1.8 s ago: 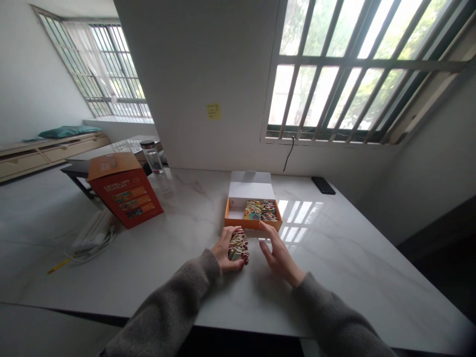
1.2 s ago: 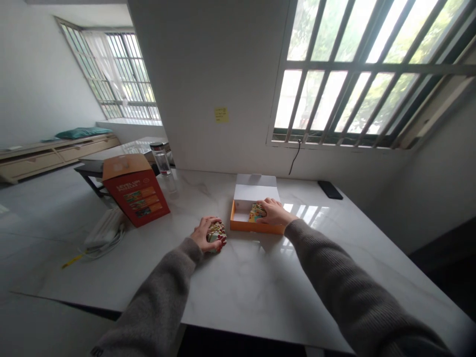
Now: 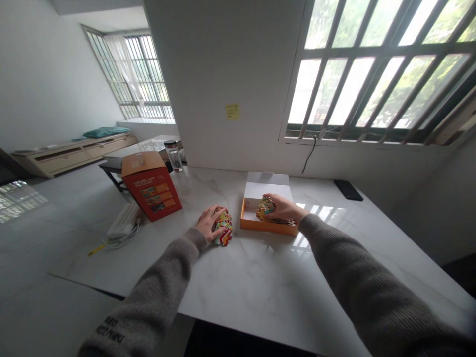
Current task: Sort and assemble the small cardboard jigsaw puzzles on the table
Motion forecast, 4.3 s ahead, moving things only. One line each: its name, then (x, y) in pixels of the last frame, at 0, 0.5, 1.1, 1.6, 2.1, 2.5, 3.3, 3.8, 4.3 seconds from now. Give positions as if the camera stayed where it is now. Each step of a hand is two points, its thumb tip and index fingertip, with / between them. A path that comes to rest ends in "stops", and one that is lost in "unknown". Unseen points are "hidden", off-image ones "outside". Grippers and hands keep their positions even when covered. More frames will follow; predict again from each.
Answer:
yellow stack of puzzle pieces: (266, 207) (260, 242) (264, 249) (264, 259) stops
left hand: (224, 229)/(226, 210) (256, 256)/(254, 221) (262, 261)/(262, 230) (263, 258)/(264, 234) (264, 239)/(265, 221) (263, 233)/(263, 220) (261, 232)/(264, 220) (266, 223)/(268, 221) (289, 228)/(278, 222)
right hand: (267, 216)/(262, 196) (262, 258)/(256, 219) (263, 263)/(265, 228) (288, 217)/(282, 210) (285, 218)/(281, 204) (283, 220)/(280, 207) (283, 219)/(276, 206) stops

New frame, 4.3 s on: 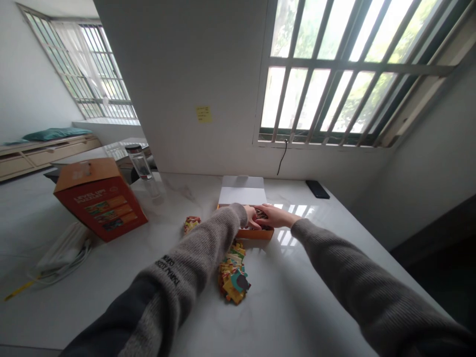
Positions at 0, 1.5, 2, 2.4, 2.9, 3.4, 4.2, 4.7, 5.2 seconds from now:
dark blue and purple stack of puzzle pieces: (260, 214) (258, 207) (275, 258) (270, 264) (274, 270) (266, 278) stops
small orange puzzle box: (245, 221) (244, 217) (241, 214) (241, 214) (241, 214) (241, 214) (242, 214) (246, 211) (249, 215)
left hand: (262, 234)/(252, 228) (245, 232)/(241, 230) (261, 236)/(263, 220) (274, 280)/(271, 232) (274, 286)/(272, 234) (234, 234)/(233, 224) (215, 220)/(217, 222) (214, 216)/(216, 209) (226, 228)/(218, 206)
right hand: (256, 222)/(252, 208) (259, 220)/(256, 193) (282, 276)/(267, 230) (271, 285)/(262, 235) (272, 291)/(266, 237) (280, 241)/(275, 227) (261, 198)/(265, 190) (267, 200)/(268, 193) (272, 203)/(271, 198)

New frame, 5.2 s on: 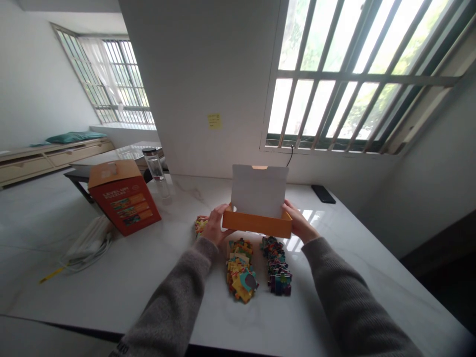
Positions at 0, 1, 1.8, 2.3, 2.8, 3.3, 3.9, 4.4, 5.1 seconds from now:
small orange puzzle box: (257, 215) (248, 222) (246, 222) (243, 220) (249, 207) (244, 218) (249, 211) (284, 214) (298, 218)
left hand: (235, 227)/(229, 205) (226, 217)/(219, 204) stops
right hand: (280, 204)/(278, 200) (281, 205)/(272, 200) (256, 212)/(248, 207) (259, 221)/(250, 207) (267, 223)/(276, 203) (261, 240)/(248, 238) (273, 219)/(280, 202) (293, 220)/(299, 212) (290, 232)/(290, 219)

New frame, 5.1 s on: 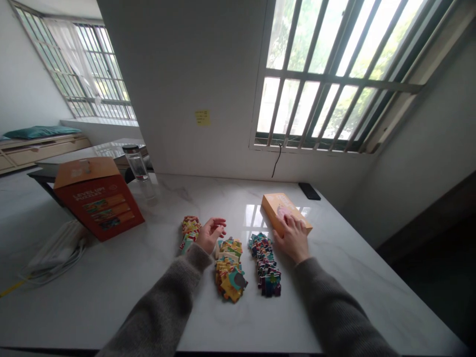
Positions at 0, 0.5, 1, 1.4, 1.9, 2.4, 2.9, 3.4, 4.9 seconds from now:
yellow stack of puzzle pieces: (230, 270) (230, 270) (230, 270) (230, 270) (230, 270) (233, 267) (232, 248) (230, 245) (230, 258)
dark blue and purple stack of puzzle pieces: (265, 265) (265, 265) (265, 265) (265, 265) (265, 265) (264, 263) (256, 247) (255, 244) (265, 253)
small orange puzzle box: (286, 215) (322, 218) (339, 216) stops
left hand: (224, 227)/(224, 222) (228, 230)/(228, 226) (228, 230)/(228, 226) (229, 232)/(229, 227) (237, 259)/(239, 238) (250, 299)/(251, 259) (243, 272)/(248, 244) (245, 270)/(248, 249) (257, 271)/(257, 256)
right hand: (278, 228)/(278, 216) (316, 231)/(314, 219) (334, 227)/(331, 215) (309, 224)/(306, 214) (250, 249)/(242, 237) (266, 292)/(259, 244) (258, 268)/(253, 234) (259, 246)/(257, 226) (247, 235)/(240, 227)

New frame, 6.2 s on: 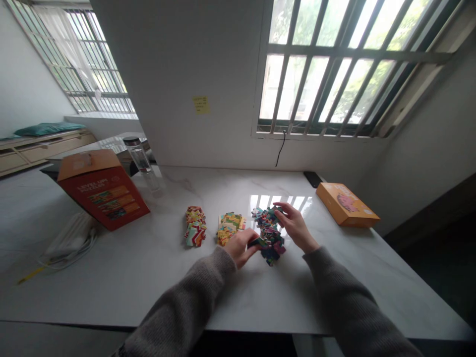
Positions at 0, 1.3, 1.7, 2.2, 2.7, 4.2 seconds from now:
teal puzzle piece: hidden (251, 217) (286, 211) (292, 225) (288, 223) hidden
green multicolored puzzle piece: hidden (234, 219) (236, 217) (237, 218) (238, 219) (288, 222)
left hand: (259, 246)/(257, 244) (238, 221)/(232, 220) (238, 221)/(233, 220) (239, 222)/(233, 220) (241, 222)/(236, 221) (240, 221)/(239, 222)
right hand: (275, 210)/(273, 204) (256, 220)/(257, 227) (290, 212)/(290, 219) (296, 223)/(299, 229) (286, 216)/(287, 219) (291, 224)/(289, 216)

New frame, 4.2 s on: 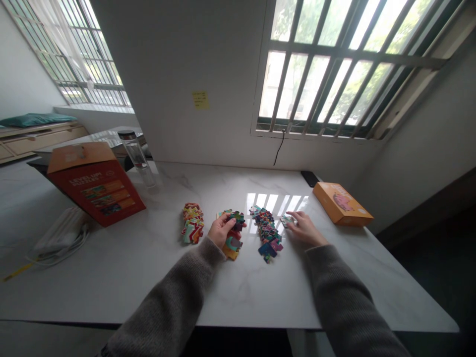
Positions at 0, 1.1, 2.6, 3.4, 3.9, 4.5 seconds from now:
dark blue-green puzzle piece: (237, 217) (249, 221) (287, 221) (287, 222) (287, 222) hidden
purple puzzle piece: hidden (239, 222) (243, 227) (251, 229) (253, 235) (287, 221)
left hand: (239, 218)/(237, 219) (239, 218)/(241, 220) (245, 225)/(242, 219) (248, 237)/(250, 219) (251, 242)/(252, 227) (248, 236)/(252, 228)
right hand: (288, 222)/(286, 214) (254, 216)/(252, 213) (293, 227)/(288, 219) (258, 223)/(256, 223) (258, 243)/(256, 231) (294, 223)/(289, 216)

